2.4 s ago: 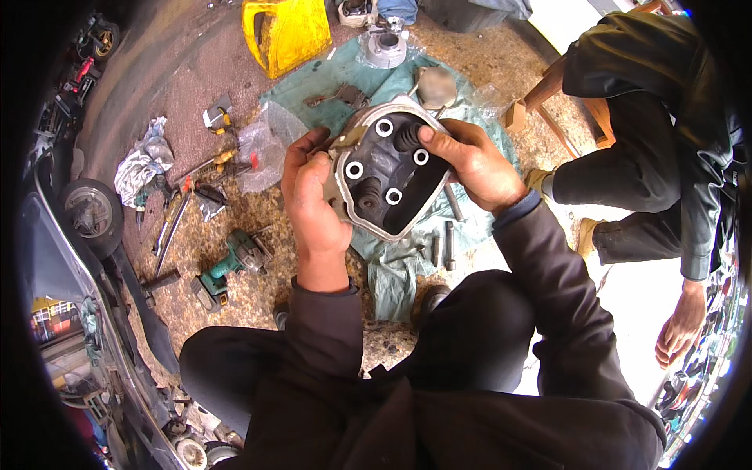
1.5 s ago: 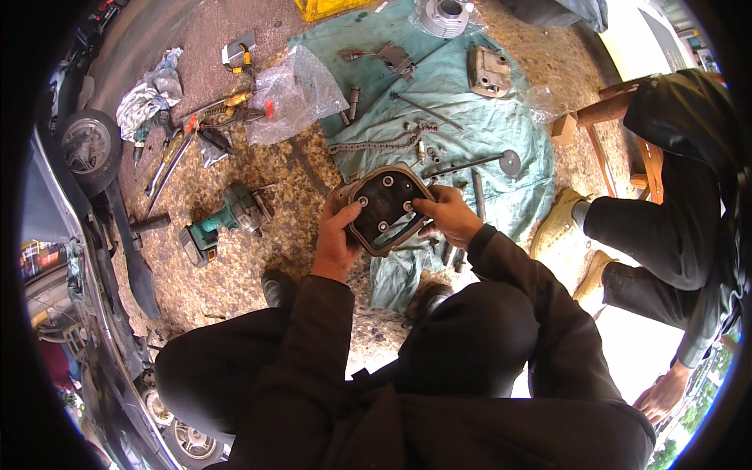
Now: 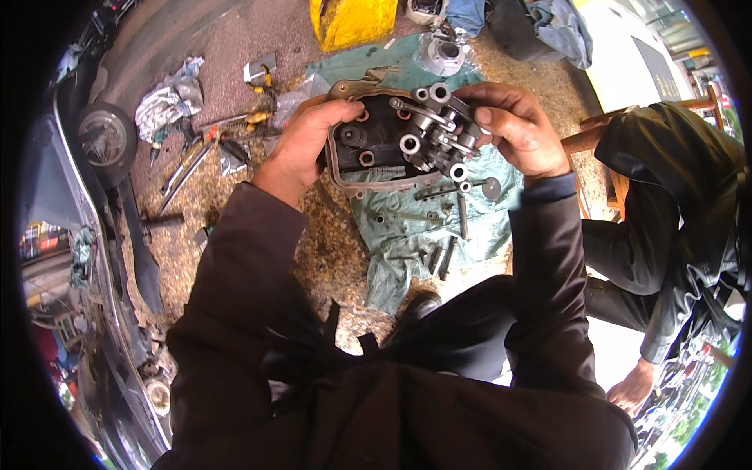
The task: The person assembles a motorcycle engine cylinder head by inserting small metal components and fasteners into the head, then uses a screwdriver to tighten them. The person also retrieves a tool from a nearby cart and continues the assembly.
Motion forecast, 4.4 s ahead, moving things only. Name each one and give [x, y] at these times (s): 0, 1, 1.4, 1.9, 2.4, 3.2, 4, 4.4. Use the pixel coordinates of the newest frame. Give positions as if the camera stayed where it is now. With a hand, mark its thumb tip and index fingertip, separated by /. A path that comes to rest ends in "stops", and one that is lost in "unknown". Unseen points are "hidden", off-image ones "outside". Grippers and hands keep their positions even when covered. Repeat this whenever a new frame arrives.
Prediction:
metal engine cylinder head: [378, 139] [377, 170] [376, 156] [379, 165] [379, 160] [383, 150] [401, 150] [393, 157]
rocker arm and camshaft holder assembly: [441, 133] [393, 143] [388, 139] [385, 143] [391, 143] [398, 129] [439, 150] [425, 161]
left hand: [353, 106]/[368, 105] [345, 102]/[375, 112] [338, 97]/[369, 103] [348, 101]/[376, 114] [350, 101]/[380, 113] [338, 94]/[372, 100] [329, 123]/[396, 111] [362, 134]/[389, 117]
right hand: [477, 113]/[451, 97] [406, 110]/[405, 111] [384, 124]/[398, 104] [375, 169]/[394, 109] [407, 190]/[386, 93] [411, 171]/[415, 66] [454, 104]/[455, 62] [433, 129]/[462, 51]

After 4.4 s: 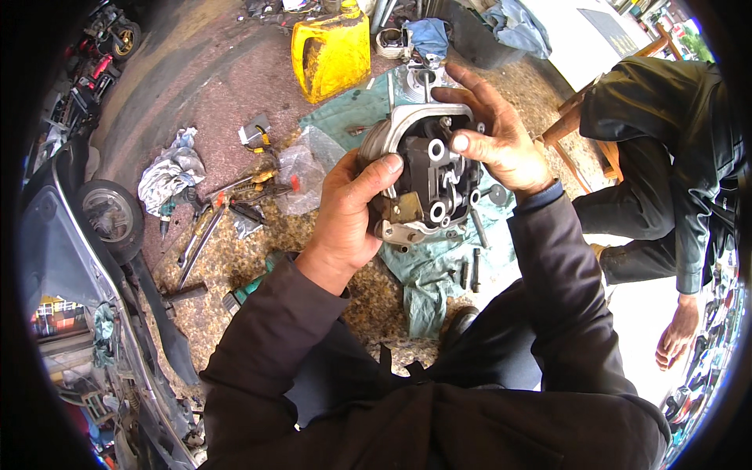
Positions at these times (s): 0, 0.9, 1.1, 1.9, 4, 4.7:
metal engine cylinder head: [419, 174] [397, 144] [401, 146] [411, 155] [391, 150] [382, 147]
rocker arm and camshaft holder assembly: [444, 174] [421, 137] [419, 141] [418, 160] [393, 140] [384, 133]
left hand: [390, 158]/[405, 142] [376, 151]/[371, 127] [354, 146]/[377, 126] [386, 166]/[386, 126] [377, 144]/[382, 126] [374, 139]/[373, 126]
right hand: [451, 139]/[449, 72] [402, 168]/[447, 93] [404, 175]/[451, 89] [450, 135]/[438, 97] [426, 138]/[452, 116] [412, 171]/[426, 166]

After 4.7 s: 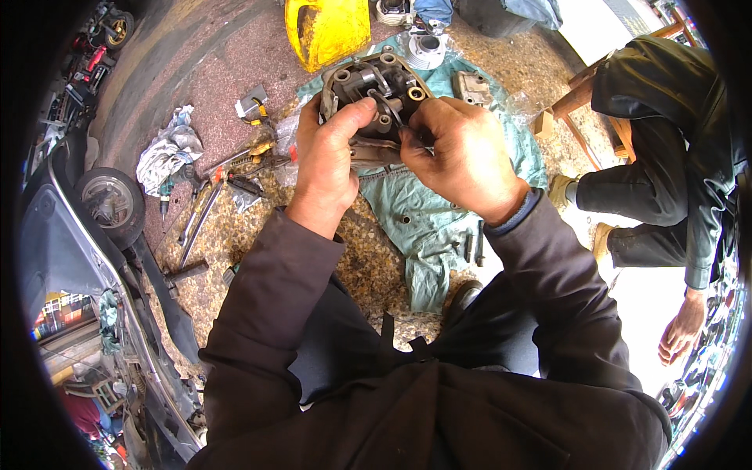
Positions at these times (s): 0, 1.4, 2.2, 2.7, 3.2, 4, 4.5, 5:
metal engine cylinder head: [376, 112] [411, 125] [410, 124] [417, 124] [423, 128] [398, 116] [378, 112] [382, 106]
rocker arm and camshaft holder assembly: [378, 96] [425, 123] [424, 123] [434, 131] [439, 139] [412, 111] [394, 113] [398, 112]
left hand: [367, 103]/[367, 90] [422, 161]/[376, 85] [419, 161]/[374, 79] [423, 164]/[371, 79] [430, 160]/[385, 82] [335, 87]/[381, 80] [329, 96]/[344, 92] [315, 97]/[343, 81]
right hand: [409, 137]/[424, 131] [445, 92]/[450, 88] [450, 96]/[454, 94] [426, 117]/[431, 62] [428, 109]/[433, 63] [398, 155]/[437, 61] [384, 151]/[427, 62] [391, 153]/[432, 65]

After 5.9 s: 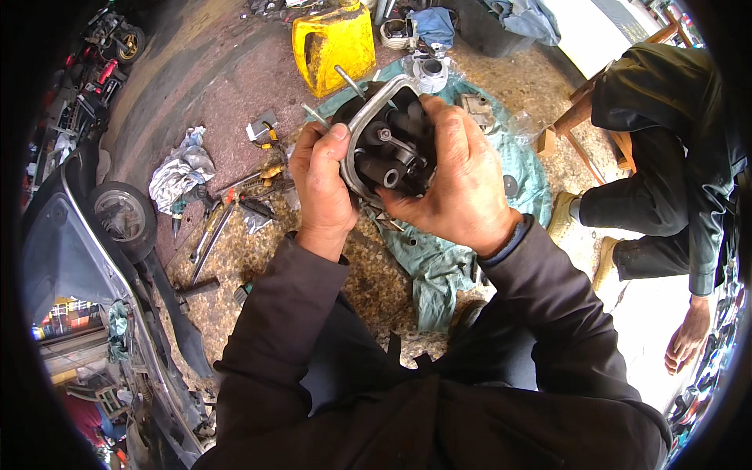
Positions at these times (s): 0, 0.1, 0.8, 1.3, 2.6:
metal engine cylinder head: [383, 141] [383, 141] [376, 137] [377, 136] [364, 136]
rocker arm and camshaft holder assembly: [399, 149] [399, 149] [397, 155] [394, 152] [452, 151]
left hand: [327, 128]/[340, 129] [328, 129]/[340, 130] [313, 145]/[329, 112] [317, 137]/[328, 113] [297, 114]/[338, 103]
right hand: [400, 185]/[427, 99] [399, 184]/[427, 98] [401, 192]/[428, 102] [394, 188]/[433, 96] [493, 163]/[432, 115]

